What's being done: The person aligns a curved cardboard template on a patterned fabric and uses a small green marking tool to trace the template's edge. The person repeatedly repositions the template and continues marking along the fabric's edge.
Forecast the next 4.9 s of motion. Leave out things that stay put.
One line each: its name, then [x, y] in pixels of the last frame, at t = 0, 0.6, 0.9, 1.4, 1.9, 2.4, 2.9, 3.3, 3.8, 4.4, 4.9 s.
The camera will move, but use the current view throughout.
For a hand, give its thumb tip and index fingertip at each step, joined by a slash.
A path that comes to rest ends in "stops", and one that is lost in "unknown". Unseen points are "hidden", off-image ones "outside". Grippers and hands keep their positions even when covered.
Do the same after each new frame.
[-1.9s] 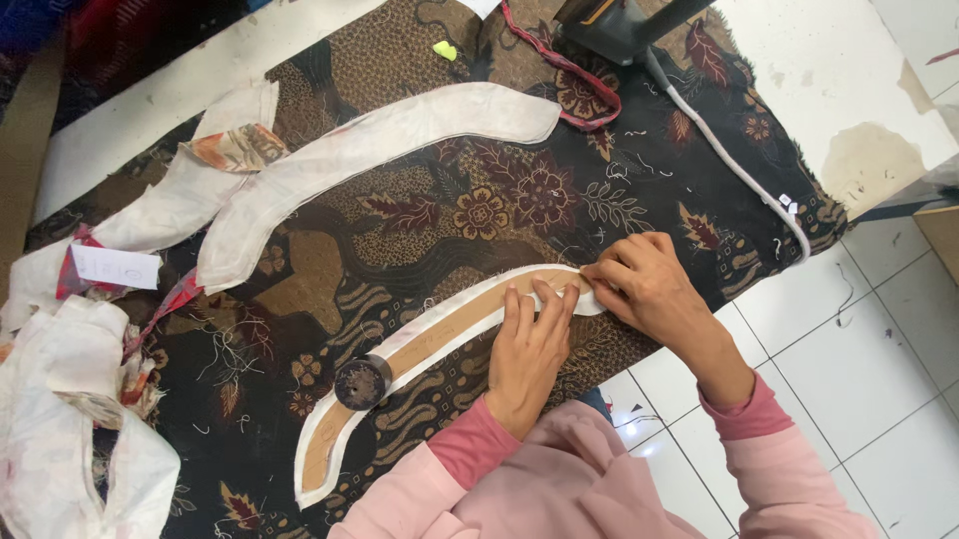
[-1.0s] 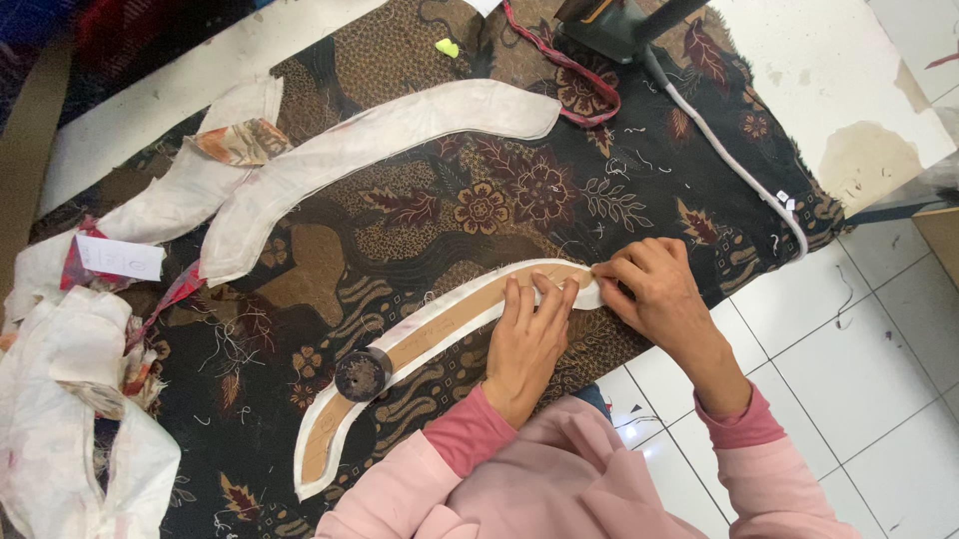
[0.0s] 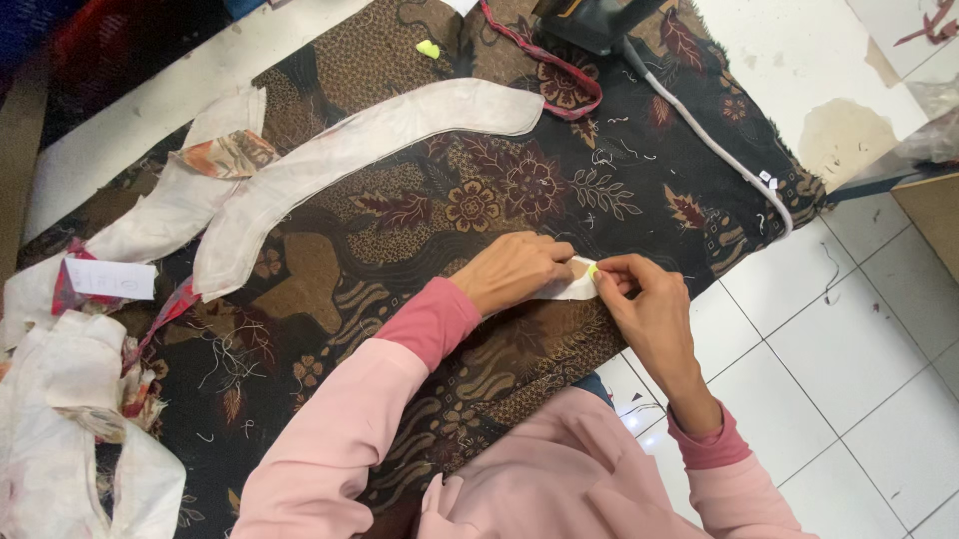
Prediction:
small green marking chalk: [592, 269] [584, 276] [581, 277] [586, 276] [581, 272] [563, 285] [560, 287] [557, 289] [553, 291] hidden hidden
left hand: [554, 277]/[563, 277] [559, 276]/[570, 274] [563, 274]/[574, 271] [554, 272]/[573, 276] [551, 272]/[569, 276] [550, 272]/[575, 271] [548, 274]/[568, 273] [550, 272]/[569, 274] [505, 283]/[519, 279] stops
right hand: [602, 275]/[605, 265] [591, 276]/[597, 271] [589, 282]/[594, 276] [601, 288]/[595, 275] [603, 281]/[588, 265] [571, 293]/[567, 279] [570, 296]/[563, 279] [563, 290]/[560, 277] [561, 291]/[559, 280] [537, 288]/[535, 279] [523, 292]/[518, 283]

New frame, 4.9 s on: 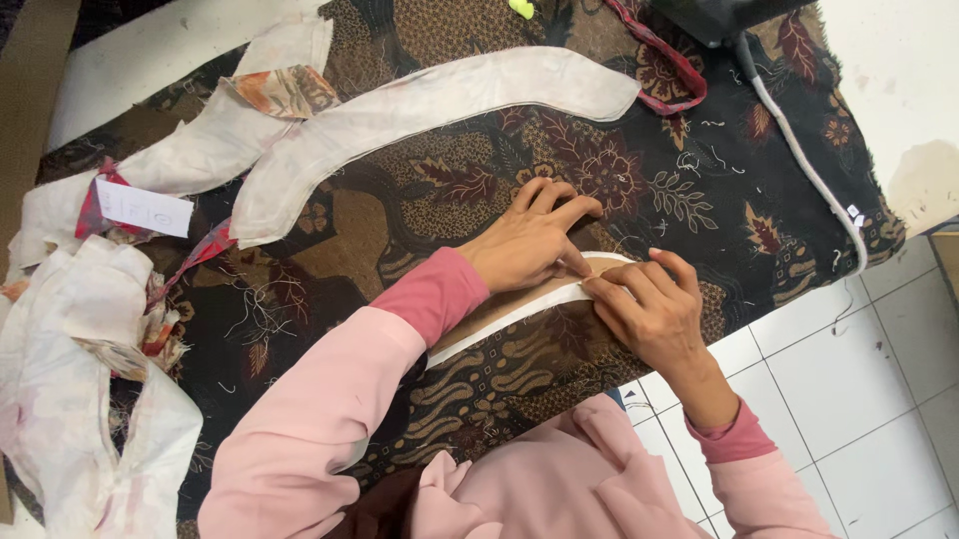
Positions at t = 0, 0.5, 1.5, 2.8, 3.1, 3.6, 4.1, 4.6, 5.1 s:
left hand: [572, 278]/[590, 278] [563, 277]/[585, 281] [525, 296]/[535, 286] [489, 308]/[510, 298] [456, 323]/[470, 315] [457, 328]/[471, 313] stops
right hand: [596, 294]/[595, 285] [592, 292]/[590, 280] [559, 299]/[550, 291] [506, 325]/[493, 314] [505, 325]/[495, 315] [479, 340]/[465, 330] [457, 352]/[444, 343] stops

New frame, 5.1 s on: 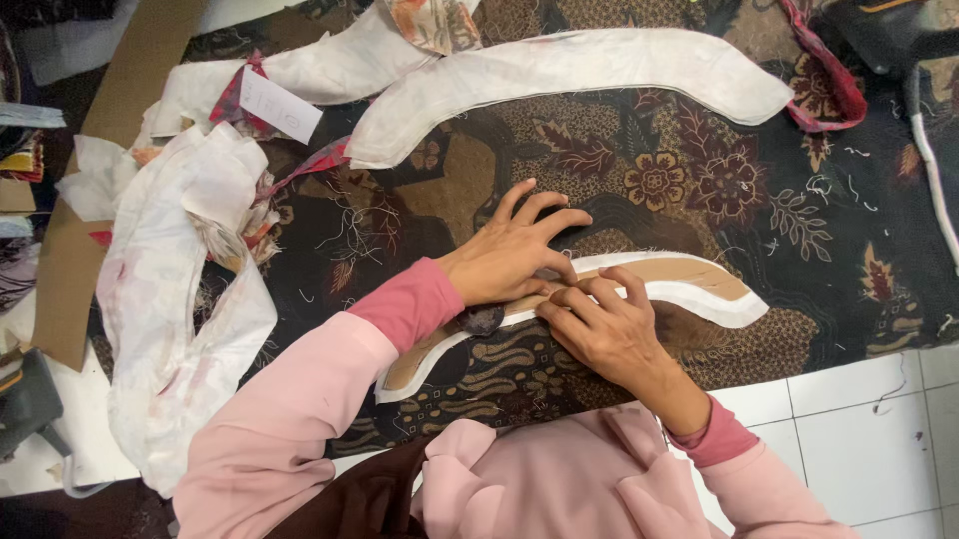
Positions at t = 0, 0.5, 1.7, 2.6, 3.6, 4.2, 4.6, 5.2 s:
curved cardboard template: [553, 290] [553, 290] [582, 189] [575, 175] stops
small green marking chalk: hidden [720, 233] [774, 231] stops
curved white fabric piece: [526, 314] [526, 314] [526, 314] [573, 278] [551, 285] [549, 286] [548, 284] [557, 287]
left hand: [553, 298]/[564, 284] [517, 329]/[525, 267] [447, 302]/[427, 263] [426, 328]/[412, 324] [369, 303]/[378, 306] [344, 286]/[368, 303] [356, 302]/[373, 307] [386, 332]/[389, 321]
right hand: [550, 317]/[543, 303] [730, 243]/[739, 241] [795, 210]/[800, 200] [761, 305]/[771, 290] [767, 318]/[747, 310] [780, 315]/[748, 308] [750, 311]/[737, 299] [715, 300]/[710, 282]

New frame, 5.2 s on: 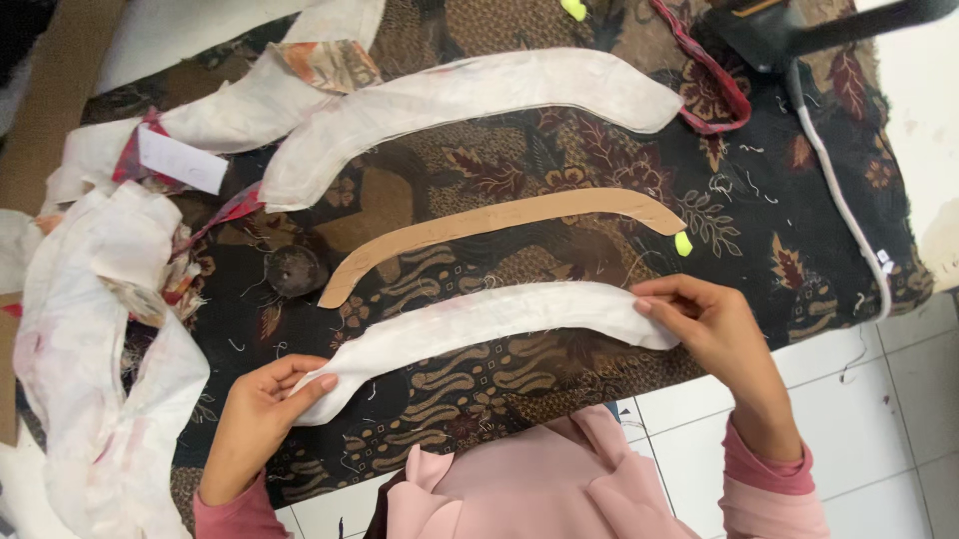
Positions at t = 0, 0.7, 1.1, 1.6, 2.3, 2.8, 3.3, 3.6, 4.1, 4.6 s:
curved white fabric piece: [491, 313] [455, 85] [455, 84] [452, 76] stops
curved white fabric piece: hidden hidden hidden [138, 373] [77, 370] [70, 339] [142, 402] [381, 391] [489, 286] [489, 287]
left hand: [331, 379]/[335, 367] [305, 142]/[289, 122] [298, 155]/[267, 130] [91, 284]/[51, 271] [43, 282]/outside [29, 327]/[40, 353] [122, 389]/[140, 373] [356, 430]/[365, 401] [327, 356]/[323, 351] [385, 338]/[370, 311]
right hand: [640, 306]/[635, 289] [631, 71]/[647, 51] [628, 81]/[648, 58] [671, 155]/[689, 142] [665, 177]/[681, 168] [628, 184]/[638, 174] [440, 318]/[434, 260] [392, 404]/[390, 376] [605, 273]/[615, 236] [528, 298]/[530, 277]

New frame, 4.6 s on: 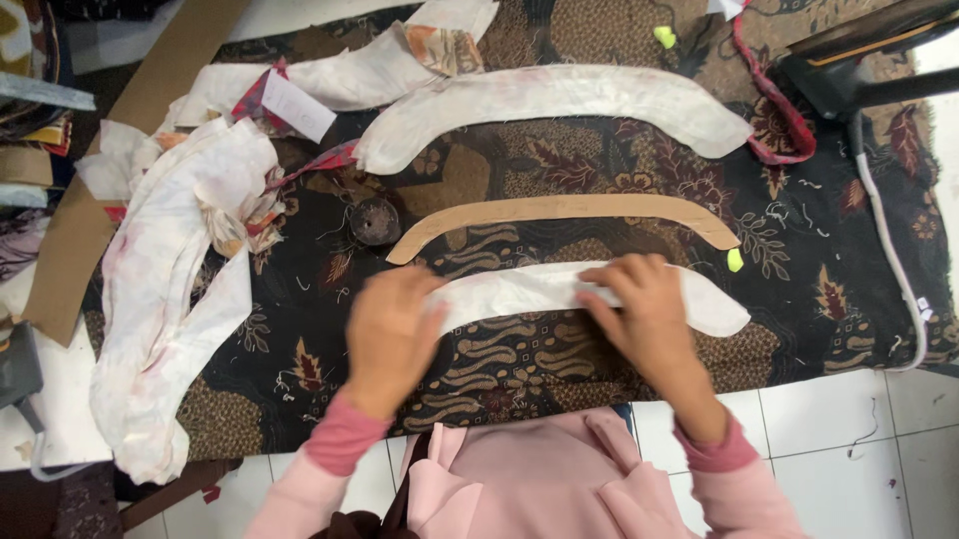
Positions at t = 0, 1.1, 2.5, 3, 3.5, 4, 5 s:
curved cardboard template: [563, 205] [563, 205] [577, 210] [576, 279] [545, 289] [548, 291] [571, 282]
curved white fabric piece: [542, 286] [558, 298] stops
left hand: [444, 314]/[436, 285] [536, 388]/[532, 307] [444, 240]/[451, 203] [445, 296]/[452, 277] [539, 376]/[500, 296] [542, 379]/[493, 298] [559, 372]/[513, 295]
right hand: [585, 298]/[590, 279] [772, 244]/[774, 241] [699, 245]/[720, 223] [721, 303]/[729, 289] [705, 305]/[715, 300] [714, 308]/[724, 304] [592, 350]/[650, 291]

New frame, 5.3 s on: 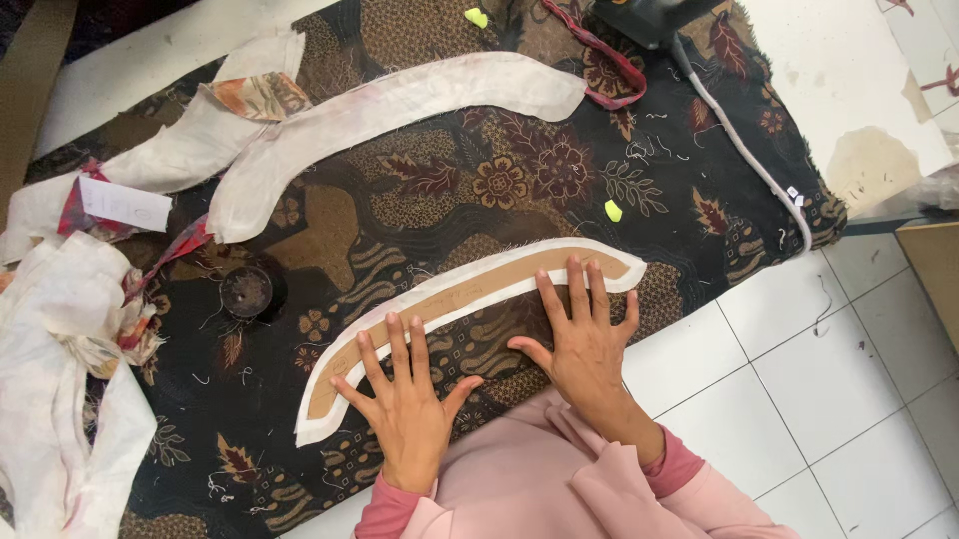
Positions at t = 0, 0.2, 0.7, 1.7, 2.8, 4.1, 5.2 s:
curved cardboard template: [457, 295] [446, 299] [429, 307] [377, 326] stops
round dark metal weight: [249, 292] [249, 292] [249, 292] [224, 282] [429, 282] stops
small green marking chalk: [613, 211] [613, 211] [613, 211] [613, 211] [623, 195] hidden [304, 379]
left hand: [481, 379]/[412, 321] [479, 379]/[408, 320] [470, 381]/[394, 321] [472, 369]/[412, 319] [471, 381]/[382, 330] [451, 366]/[372, 333] [461, 368]/[376, 329]
right hand: [509, 344]/[541, 274] [509, 340]/[534, 276] [505, 341]/[528, 281] [236, 325]/[175, 297] [617, 202]/[632, 189] [312, 374]/[288, 376] [304, 389]/[284, 390]

